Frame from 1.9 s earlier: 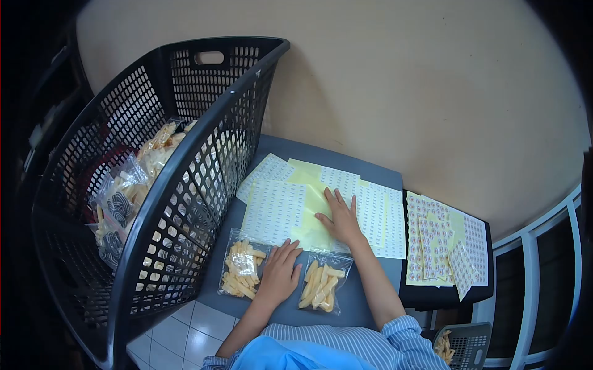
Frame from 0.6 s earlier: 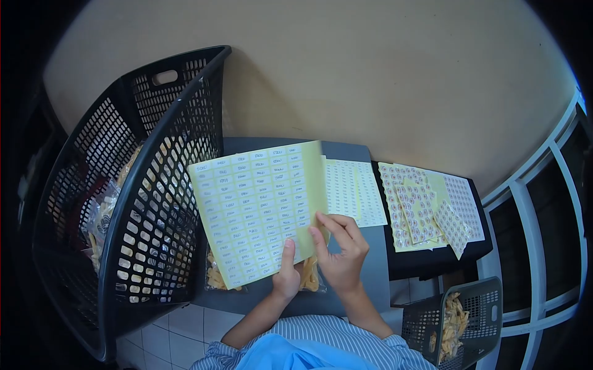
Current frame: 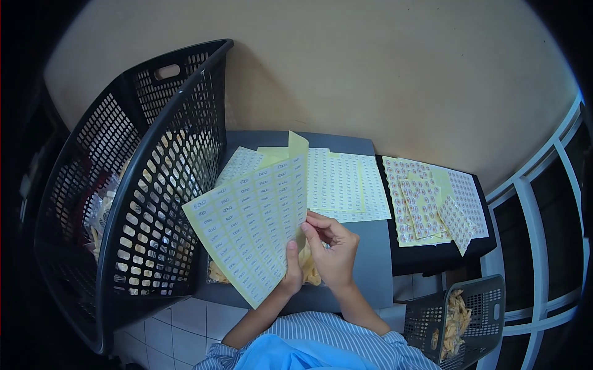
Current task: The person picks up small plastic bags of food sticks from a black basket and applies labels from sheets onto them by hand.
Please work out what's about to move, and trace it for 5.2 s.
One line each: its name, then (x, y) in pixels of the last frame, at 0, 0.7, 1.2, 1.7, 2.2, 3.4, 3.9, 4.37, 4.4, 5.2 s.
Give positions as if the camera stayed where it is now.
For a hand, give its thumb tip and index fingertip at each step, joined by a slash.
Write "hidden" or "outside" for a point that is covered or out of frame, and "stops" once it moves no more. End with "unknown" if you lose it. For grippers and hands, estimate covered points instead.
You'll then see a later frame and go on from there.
yellow sheet of white rectangular labels: (259, 222) (277, 213) (270, 208) (263, 204) (269, 179) (272, 183) stops
clear bag of food sticks: (310, 268) (310, 268) (310, 268) (310, 268) (310, 268) (337, 266) (345, 259) (347, 264) (348, 264) (316, 269)
small white rectangular label: hidden hidden hidden (301, 205) hidden (331, 253) (333, 253) (328, 261) (327, 261) hidden
left hand: (293, 242)/(294, 218) (282, 230)/(284, 210) (289, 221)/(288, 204) (273, 214)/(273, 200) (268, 187)/(268, 185) (334, 257)/(337, 246) (339, 259)/(344, 244) (328, 264)/(343, 252) (328, 264)/(343, 253) (305, 240)/(314, 243)
right hand: (306, 226)/(307, 216) (314, 214)/(315, 206) (311, 208)/(312, 202) (308, 205)/(305, 202) (320, 239)/(347, 213) (337, 255)/(339, 252) (339, 257)/(341, 255) (336, 261)/(350, 259) (337, 261)/(354, 258) (435, 239)/(438, 237)

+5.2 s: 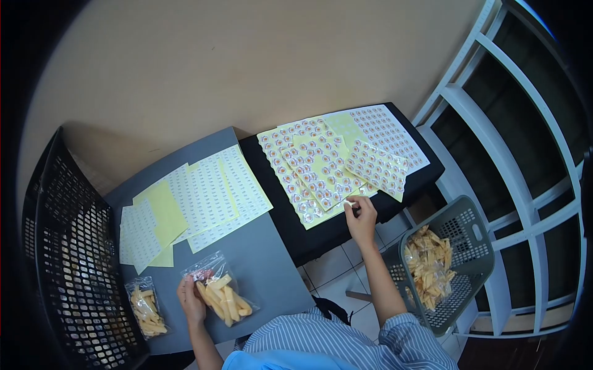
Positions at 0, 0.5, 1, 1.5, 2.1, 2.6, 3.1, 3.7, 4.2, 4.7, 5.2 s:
clear bag of food sticks: (221, 293) (218, 293) (218, 292) (216, 292) (205, 283) (194, 287) (198, 290) (195, 287) (199, 282) (271, 258) (436, 262)
small white rectangular label: hidden hidden hidden hidden hidden hidden hidden hidden (187, 259) (244, 235) hidden
round logo sticker: hidden hidden hidden hidden (226, 256) (208, 288) (210, 292) (216, 282) (220, 279) (278, 264) hidden
left hand: (186, 276)/(198, 274) (184, 275)/(194, 273) (184, 275)/(194, 274) (187, 275)/(197, 273) (182, 261)/(195, 256) (181, 261)/(196, 257) (188, 261)/(201, 258) (209, 279)/(189, 252) (212, 272)/(186, 248) (274, 264)/(252, 234) (150, 298)/(129, 290)
right hand: (345, 206)/(348, 202) (334, 182)/(334, 176) (337, 183)/(329, 183) (339, 183)/(327, 184) (244, 249)/(241, 249) (221, 289)/(209, 289) (224, 288)/(213, 288) (232, 294)/(214, 284) (227, 279)/(233, 243) (282, 269)/(299, 231) (442, 261)/(448, 266)

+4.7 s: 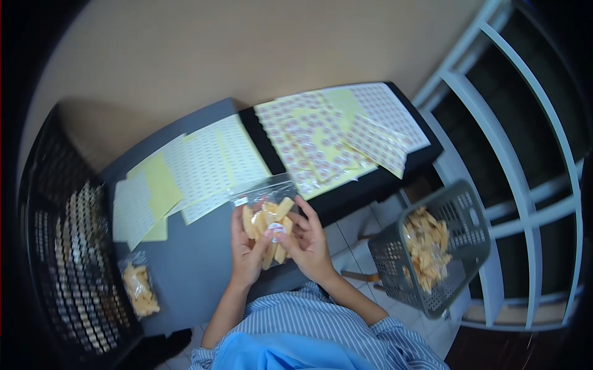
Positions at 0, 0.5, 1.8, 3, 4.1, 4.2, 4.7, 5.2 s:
clear bag of food sticks: (269, 222) (434, 243) hidden hidden hidden hidden hidden hidden
clear bag of food sticks: (140, 288) (139, 283) (188, 263) (190, 266) (195, 271) (195, 271) (206, 273) (214, 282)
left hand: (272, 232)/(249, 200) (141, 273)/(120, 265) (155, 257)/(154, 252) (163, 257)/(161, 255) (177, 259)/(152, 247) (178, 258)/(152, 247) (187, 261)/(165, 249) (196, 267)/(180, 259)
right hand: (279, 237)/(298, 198) (440, 242)/(445, 248) (163, 254)/(157, 245) (169, 255)/(171, 250) (186, 252)/(187, 249) (189, 249)/(189, 245) (197, 253)/(199, 247) (200, 260)/(197, 249)

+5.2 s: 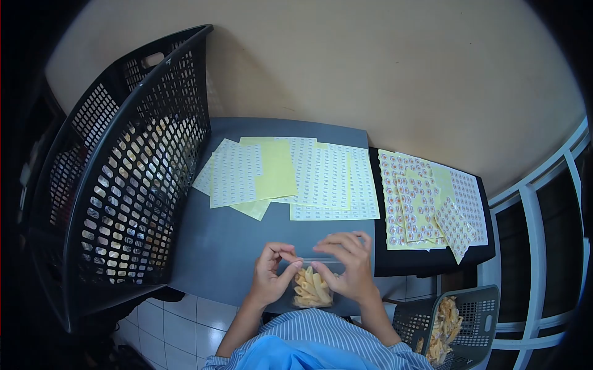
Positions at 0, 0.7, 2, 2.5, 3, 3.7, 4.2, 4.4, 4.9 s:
yellow sheet of white rectangular labels: (253, 173) (253, 173) (242, 186) (233, 207) (241, 208) (248, 183) stops
clear bag of food sticks: (312, 283) (295, 276) (290, 278) (290, 278) (290, 278) (301, 275) (298, 256) stops
small white rectangular label: hidden hidden hidden hidden hidden (315, 251) (298, 249) (289, 247) (283, 246)
left hand: (298, 263)/(288, 249) (280, 246)/(277, 229) (245, 215)/(246, 197) (261, 245)/(260, 215) (259, 240)/(260, 218) (222, 218)/(229, 208) (295, 247)/(295, 234) (294, 247)/(292, 233) (300, 251)/(295, 236)
right hand: (318, 261)/(322, 252) (296, 246)/(297, 244) (282, 224)/(273, 213) (273, 222)/(277, 206) (278, 219)/(280, 213) (318, 249)/(346, 223) (322, 242)/(341, 223) (295, 248)/(298, 246) (287, 247)/(293, 244)

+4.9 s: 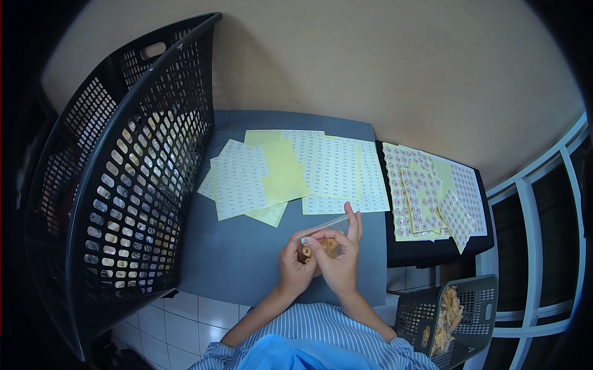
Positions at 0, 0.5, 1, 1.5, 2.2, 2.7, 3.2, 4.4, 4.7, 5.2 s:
clear bag of food sticks: (320, 246) (325, 255) (340, 259) (328, 247) stops
small white rectangular label: (305, 241) (307, 239) (336, 235) hidden hidden hidden hidden hidden hidden hidden
round logo sticker: hidden hidden hidden hidden (431, 205) (446, 205) (461, 206) (384, 268) (381, 262) (326, 199)
left hand: (321, 245)/(314, 230) (310, 242)/(318, 236) (327, 231)/(338, 235) (391, 226)/(387, 201) (426, 216)/(425, 195) (422, 221)/(422, 195) (427, 216)/(427, 191) (367, 309)/(368, 296) (365, 311)/(374, 291) (332, 306)/(330, 289)
right hand: (309, 242)/(314, 239) (323, 240)/(339, 241) (406, 241)/(396, 242) (437, 227)/(439, 221) (431, 205)/(433, 203) (431, 202)/(431, 203) (458, 198)/(456, 198) (381, 282)/(387, 267) (383, 265)/(386, 262) (345, 232)/(342, 208)

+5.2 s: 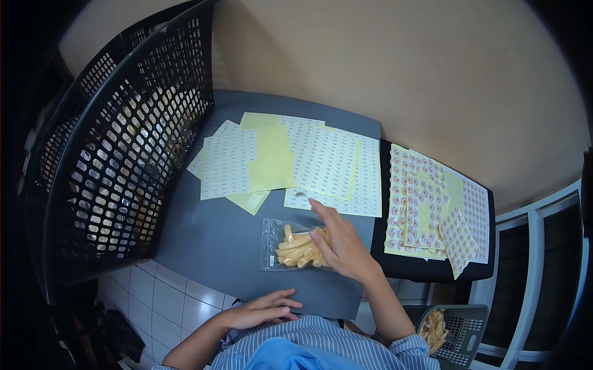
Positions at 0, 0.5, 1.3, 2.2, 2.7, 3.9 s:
clear bag of food sticks: (298, 246) (290, 234) (300, 235) (355, 254) (434, 297) hidden
small white rectangular label: hidden (273, 198) hidden (361, 223) hidden hidden
round logo sticker: (301, 196) (299, 214) (295, 245) (364, 268) (435, 308) hidden
large black plastic basket: (120, 148) (120, 148) (120, 148) (120, 148) (120, 148) (86, 170)
left hand: (289, 310)/(295, 291) (287, 256)/(270, 232) (295, 261)/(284, 221) (363, 272)/(355, 238) (401, 296)/(399, 271) unknown
right hand: (316, 236)/(317, 208) (305, 251)/(315, 230) (304, 244)/(308, 242) (378, 268)/(419, 244) (436, 312)/(453, 306) (76, 75)/(78, 65)

